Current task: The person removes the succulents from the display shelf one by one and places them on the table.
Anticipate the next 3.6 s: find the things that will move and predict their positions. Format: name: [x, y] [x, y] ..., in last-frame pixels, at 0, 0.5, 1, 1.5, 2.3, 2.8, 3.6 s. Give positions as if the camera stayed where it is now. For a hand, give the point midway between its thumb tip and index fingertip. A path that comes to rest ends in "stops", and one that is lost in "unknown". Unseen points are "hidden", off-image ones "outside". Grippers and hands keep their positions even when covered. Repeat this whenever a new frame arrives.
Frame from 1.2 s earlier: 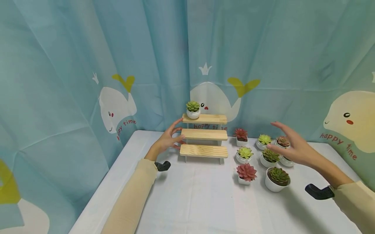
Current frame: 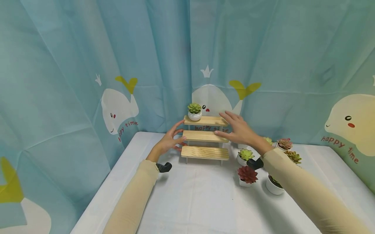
green succulent in small white ribbed pot: [195, 112] [195, 112] [195, 112] [194, 112] [195, 112] [196, 111] [204, 111]
right hand: [218, 123] [205, 119] [197, 114] [196, 113] [196, 113] [197, 113] [206, 112]

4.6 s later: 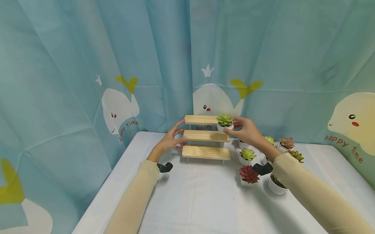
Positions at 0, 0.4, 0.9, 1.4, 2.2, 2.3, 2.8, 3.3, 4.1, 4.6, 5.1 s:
green succulent in small white ribbed pot: [225, 123] [229, 126] [237, 128] [255, 133] [291, 152] [295, 155] [302, 164] [305, 172] [304, 179] stops
right hand: [228, 124] [232, 126] [240, 129] [259, 134] [295, 154] [298, 157] [305, 169] [311, 175] [309, 182] stops

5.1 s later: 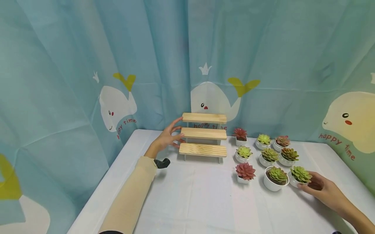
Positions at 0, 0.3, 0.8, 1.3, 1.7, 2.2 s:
left hand: [183, 126] [182, 126] [177, 124] [173, 121] [170, 117] [171, 116]
right hand: [302, 179] [303, 178] [304, 177] [309, 176] [312, 168] [305, 150]

